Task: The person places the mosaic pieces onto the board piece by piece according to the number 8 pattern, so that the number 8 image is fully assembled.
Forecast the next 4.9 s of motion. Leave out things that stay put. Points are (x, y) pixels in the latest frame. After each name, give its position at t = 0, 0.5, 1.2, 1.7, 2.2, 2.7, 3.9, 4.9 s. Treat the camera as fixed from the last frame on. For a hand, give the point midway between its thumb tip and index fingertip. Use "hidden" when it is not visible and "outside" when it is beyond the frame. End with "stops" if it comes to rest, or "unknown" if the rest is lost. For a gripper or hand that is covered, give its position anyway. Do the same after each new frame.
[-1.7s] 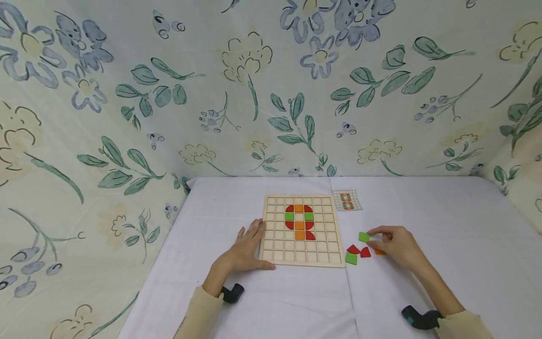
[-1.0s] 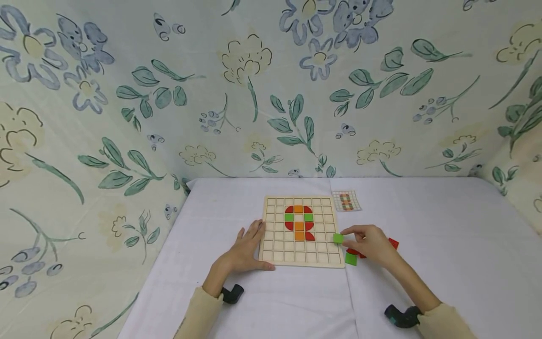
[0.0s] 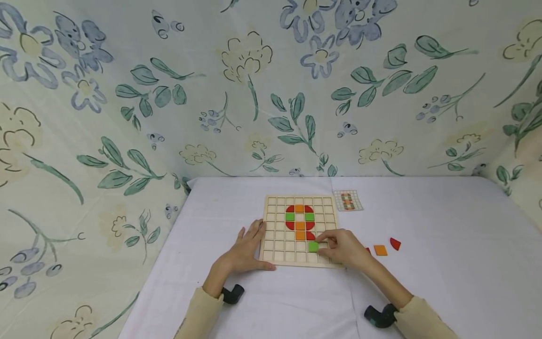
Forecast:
right hand: (321, 249) (320, 249) (319, 248) (319, 248) (324, 244) (361, 241) (374, 255) (372, 252)

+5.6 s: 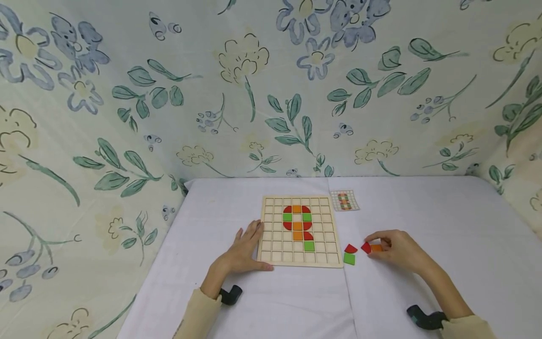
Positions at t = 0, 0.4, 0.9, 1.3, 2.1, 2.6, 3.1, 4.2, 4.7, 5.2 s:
red quarter-circle mosaic tile: (366, 248) (365, 245) (338, 247) (317, 253) (312, 256) stops
right hand: (373, 251) (371, 248) (343, 249) (322, 256) (316, 260) (314, 260) (315, 259) (312, 259) (311, 259) (336, 251)

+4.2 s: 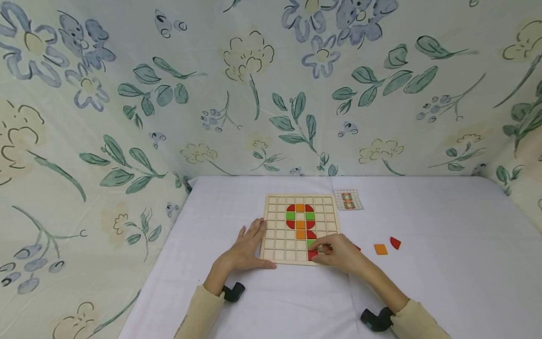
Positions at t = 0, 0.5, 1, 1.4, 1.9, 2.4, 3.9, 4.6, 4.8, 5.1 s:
orange square mosaic tile: (381, 250) (381, 250) (381, 250) (381, 250) (381, 249) (377, 248) (308, 253) (303, 255) stops
right hand: (315, 258) (315, 258) (339, 251) (377, 251) (387, 252) (385, 252) (316, 255) (310, 258) stops

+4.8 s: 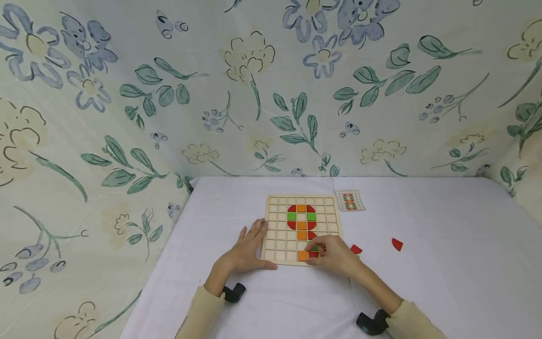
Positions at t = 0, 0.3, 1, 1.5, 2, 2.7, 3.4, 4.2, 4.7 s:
red quarter-circle mosaic tile: (357, 250) (357, 250) (357, 250) (357, 250) (355, 250) (354, 249) (352, 244) (342, 241) (309, 250)
right hand: (310, 260) (308, 259) (308, 258) (350, 246) (359, 250) (363, 252) (360, 248) (348, 244) (316, 254)

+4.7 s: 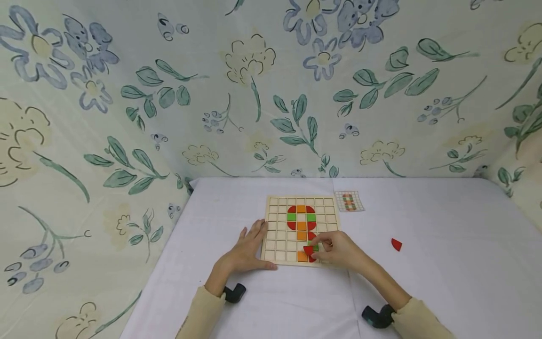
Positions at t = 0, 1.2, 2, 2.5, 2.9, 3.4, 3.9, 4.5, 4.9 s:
red quarter-circle mosaic tile: (309, 250) (292, 255) stops
red quarter-circle mosaic tile: (396, 245) (396, 245) (396, 245) (396, 245) (396, 245) (397, 245) (397, 245) (390, 242) (385, 243)
right hand: (316, 254) (298, 260) (297, 260) (299, 260) (323, 253) (386, 240) (405, 248) (395, 245) (395, 246)

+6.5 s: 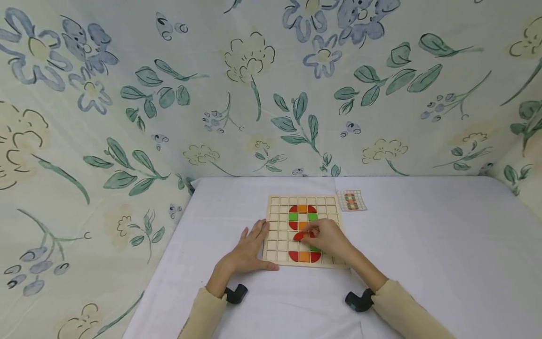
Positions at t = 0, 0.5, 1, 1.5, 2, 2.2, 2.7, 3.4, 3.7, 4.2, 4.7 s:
green square mosaic tile: (356, 260) (356, 260) (356, 260) (356, 260) (356, 260) (356, 260) (356, 260) (357, 258) (356, 257) (355, 256) (336, 241)
right hand: (306, 239) (302, 238) (300, 237) (299, 237) (317, 230) (339, 234) (366, 262) (365, 261) unknown

